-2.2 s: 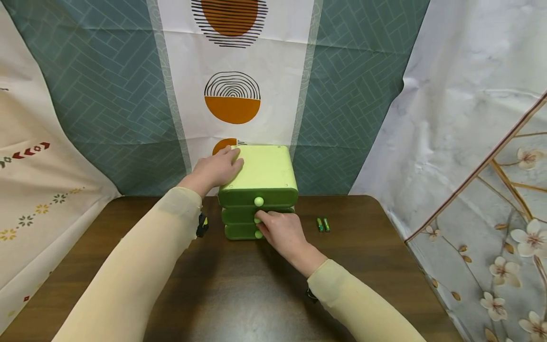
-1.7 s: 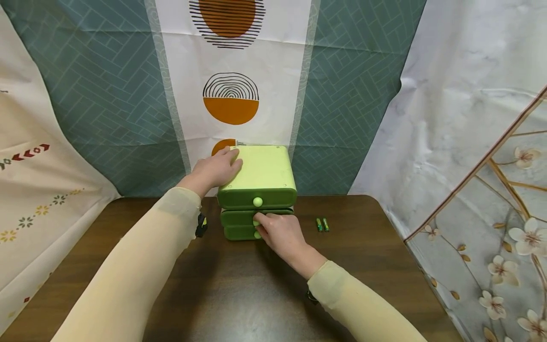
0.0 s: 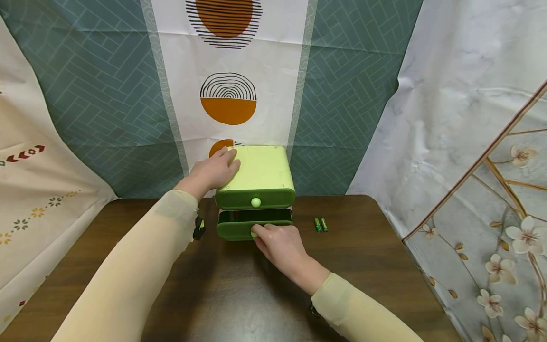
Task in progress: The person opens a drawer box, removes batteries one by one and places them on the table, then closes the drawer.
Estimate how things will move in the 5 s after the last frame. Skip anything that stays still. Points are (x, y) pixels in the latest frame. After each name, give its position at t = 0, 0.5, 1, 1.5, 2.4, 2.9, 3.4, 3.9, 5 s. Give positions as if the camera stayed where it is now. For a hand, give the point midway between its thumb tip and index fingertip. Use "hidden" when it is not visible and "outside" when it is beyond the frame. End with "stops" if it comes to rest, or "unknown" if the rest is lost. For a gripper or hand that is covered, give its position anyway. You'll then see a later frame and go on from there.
green plastic drawer with round knob: (255, 224) (255, 226) (255, 228) (255, 230) (255, 233) (256, 235) (256, 238) (255, 241) (255, 243)
right hand: (253, 237) (252, 239) (252, 243) (253, 245) (254, 249) (254, 253) (255, 257) (255, 262) (257, 266)

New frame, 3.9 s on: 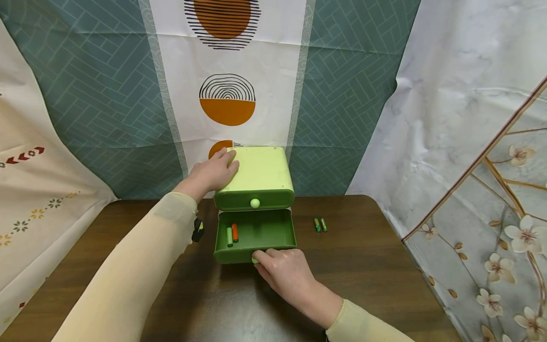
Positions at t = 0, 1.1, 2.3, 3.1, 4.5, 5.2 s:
right hand: (255, 263) (256, 267) (255, 259) (252, 238) (237, 230) (234, 236)

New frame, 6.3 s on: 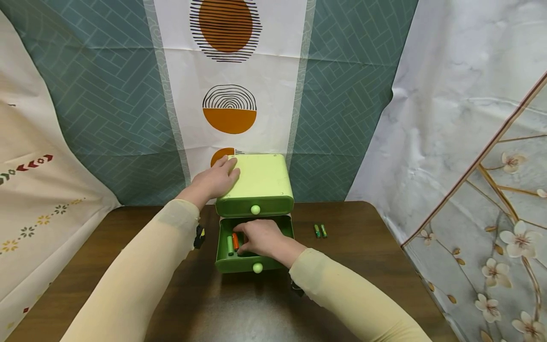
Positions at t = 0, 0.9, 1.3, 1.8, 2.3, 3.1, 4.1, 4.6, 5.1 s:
orange battery: (236, 241) (237, 242) (237, 242) (242, 239) (247, 237) (259, 235) (280, 236) (293, 237) (307, 241)
right hand: (232, 243) (232, 244) (233, 245) (237, 241) (243, 239) (255, 238) (276, 239) (289, 239) (304, 243)

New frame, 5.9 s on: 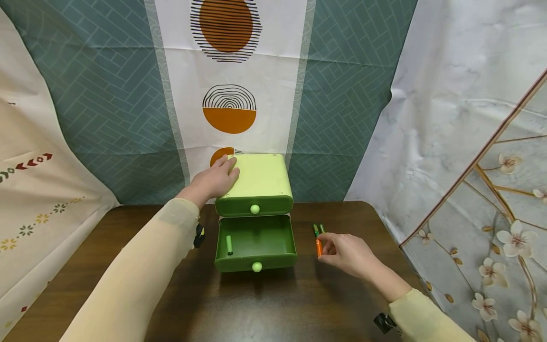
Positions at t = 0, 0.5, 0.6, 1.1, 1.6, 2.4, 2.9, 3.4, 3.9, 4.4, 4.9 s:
right hand: (316, 251) (319, 254) (320, 255) (319, 255) (319, 256) (319, 255) (318, 251) (311, 243) (300, 238) (287, 238) (274, 239)

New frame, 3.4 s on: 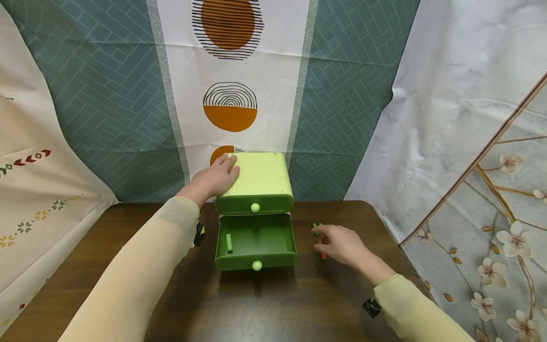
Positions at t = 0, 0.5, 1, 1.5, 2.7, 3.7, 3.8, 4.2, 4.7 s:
right hand: (311, 241) (300, 237) (287, 237) (275, 237) (244, 240) (230, 242) (229, 243) stops

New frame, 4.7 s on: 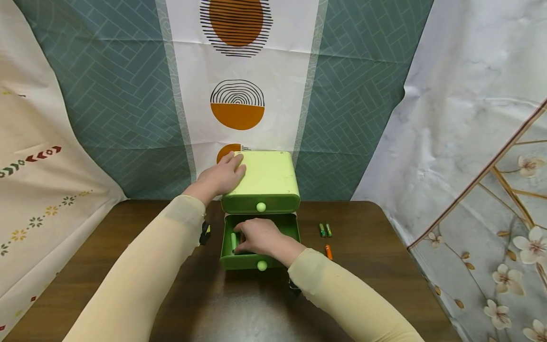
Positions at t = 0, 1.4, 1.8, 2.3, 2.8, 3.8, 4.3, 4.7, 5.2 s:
light green battery: (234, 242) (237, 242) (240, 240) (247, 237) (256, 233) (280, 231) (296, 231) (307, 231) (323, 234)
right hand: (231, 243) (232, 244) (236, 243) (243, 241) (252, 236) (275, 235) (293, 234) (304, 235) (320, 237)

